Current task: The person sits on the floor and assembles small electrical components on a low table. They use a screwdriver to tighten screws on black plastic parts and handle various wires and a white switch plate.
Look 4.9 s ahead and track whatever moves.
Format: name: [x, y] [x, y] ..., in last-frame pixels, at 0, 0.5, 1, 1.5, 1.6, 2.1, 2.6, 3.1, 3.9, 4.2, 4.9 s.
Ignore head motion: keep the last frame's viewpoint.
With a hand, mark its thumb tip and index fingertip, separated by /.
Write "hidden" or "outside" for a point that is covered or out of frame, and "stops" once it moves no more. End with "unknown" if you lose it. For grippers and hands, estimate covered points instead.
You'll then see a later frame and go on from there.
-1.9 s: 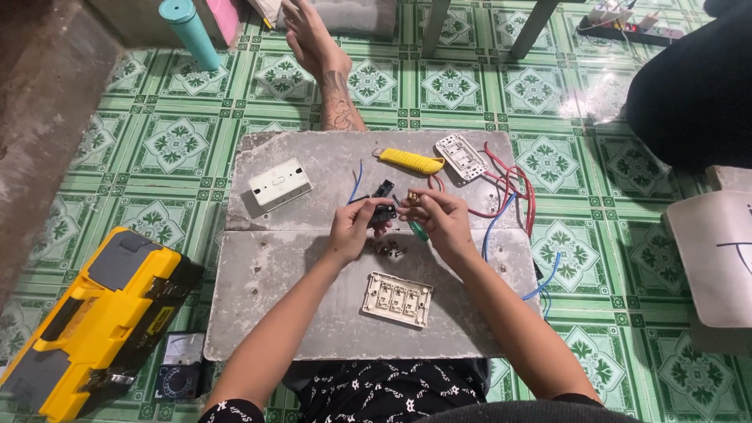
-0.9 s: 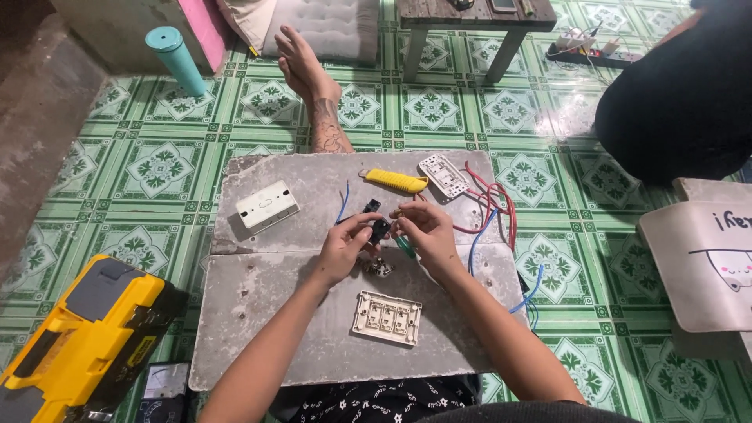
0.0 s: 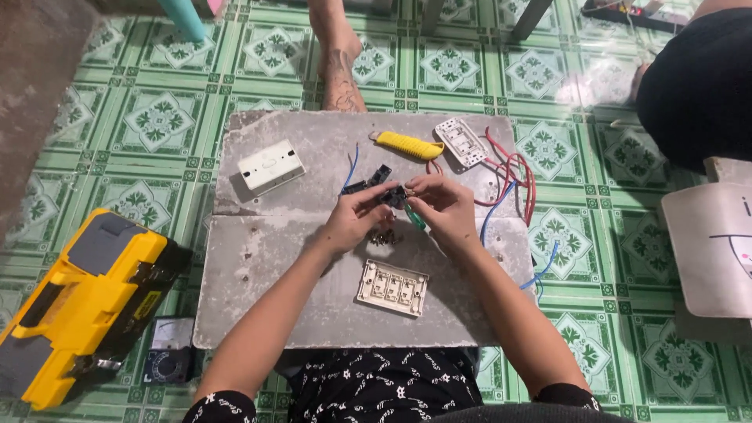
black plastic switch module: [395, 197] [394, 206] [390, 205] [393, 207] [393, 206] [389, 207] [359, 194] [369, 194] [373, 194] [376, 197] [390, 210]
small brass terminal: hidden hidden hidden hidden hidden hidden hidden [383, 237] [415, 214] [421, 207] [398, 206]
left hand: [391, 209]/[398, 183] [385, 198]/[403, 212] [382, 194]/[396, 217] [384, 196]/[399, 213] [383, 197]/[399, 214] [382, 202]/[400, 197] [373, 192]/[376, 187] [361, 185]/[376, 184] [364, 188]/[376, 177] [367, 191]/[376, 181] [387, 205]/[385, 195]
right hand: [403, 200]/[414, 190] [403, 201]/[410, 193] [405, 202]/[400, 196] [405, 205]/[401, 200] [405, 205]/[402, 200] [400, 207]/[395, 205] [393, 219]/[390, 216] [392, 243]/[388, 230] [414, 220]/[421, 209] [427, 216]/[424, 190] [392, 228]/[403, 209]

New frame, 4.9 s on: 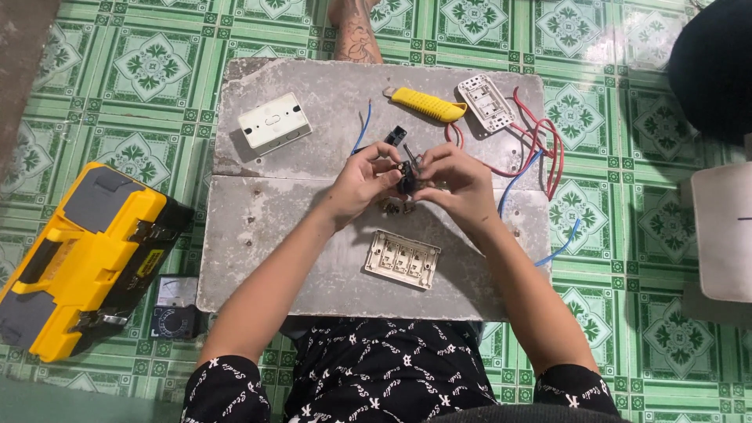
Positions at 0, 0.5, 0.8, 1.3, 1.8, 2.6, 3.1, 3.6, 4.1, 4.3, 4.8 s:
black plastic switch module: [407, 177] [408, 181] [409, 180] [402, 181] [411, 182] [427, 153] [434, 152] [433, 163] [420, 167] [420, 167] [413, 179]
white three-gang switch plate: [402, 258] [402, 258] [402, 258] [402, 258] [402, 258] [405, 262] [403, 264] [400, 185] [396, 177] stops
left hand: [403, 171]/[402, 160] [409, 177]/[407, 164] [403, 170]/[407, 153] [402, 192]/[411, 154] [406, 204]/[404, 151] [379, 285]/[389, 234] [386, 284]/[398, 234] [400, 206]/[398, 144] [392, 199]/[389, 129] [395, 205]/[395, 138] [396, 209]/[394, 136]
right hand: [408, 197]/[421, 177] [402, 202]/[410, 184] [400, 203]/[407, 162] [401, 198]/[400, 161] [401, 204]/[411, 163] [417, 176]/[437, 136] [456, 149]/[450, 144] [444, 174]/[438, 140] [416, 186]/[427, 145] [411, 187]/[423, 145] [399, 198]/[410, 158]

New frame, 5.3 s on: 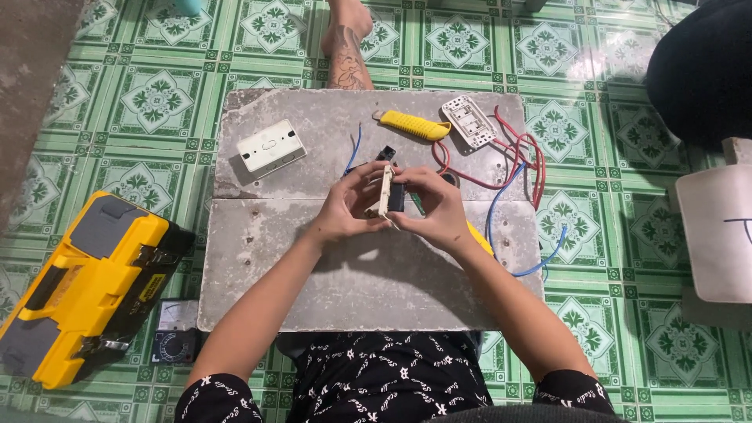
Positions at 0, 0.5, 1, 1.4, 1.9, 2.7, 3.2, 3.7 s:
black plastic switch module: [396, 197] [395, 195] [388, 190] [344, 194] [287, 198] [337, 235] [351, 230] [360, 249]
white three-gang switch plate: [385, 194] [384, 192] [379, 187] [362, 185] [301, 202] [353, 244] [367, 233] [376, 254]
left hand: [391, 229]/[389, 163] [391, 224]/[388, 159] [391, 213]/[388, 158] [380, 190]/[372, 163] [298, 202]/[289, 170] [346, 236]/[348, 222] [366, 253]/[355, 217] [367, 270]/[366, 236]
right hand: [384, 217]/[394, 180] [385, 214]/[397, 179] [383, 211]/[392, 176] [377, 213]/[373, 180] [354, 235]/[341, 227] [372, 205]/[368, 202] [397, 191]/[386, 189] [415, 200]/[412, 196]

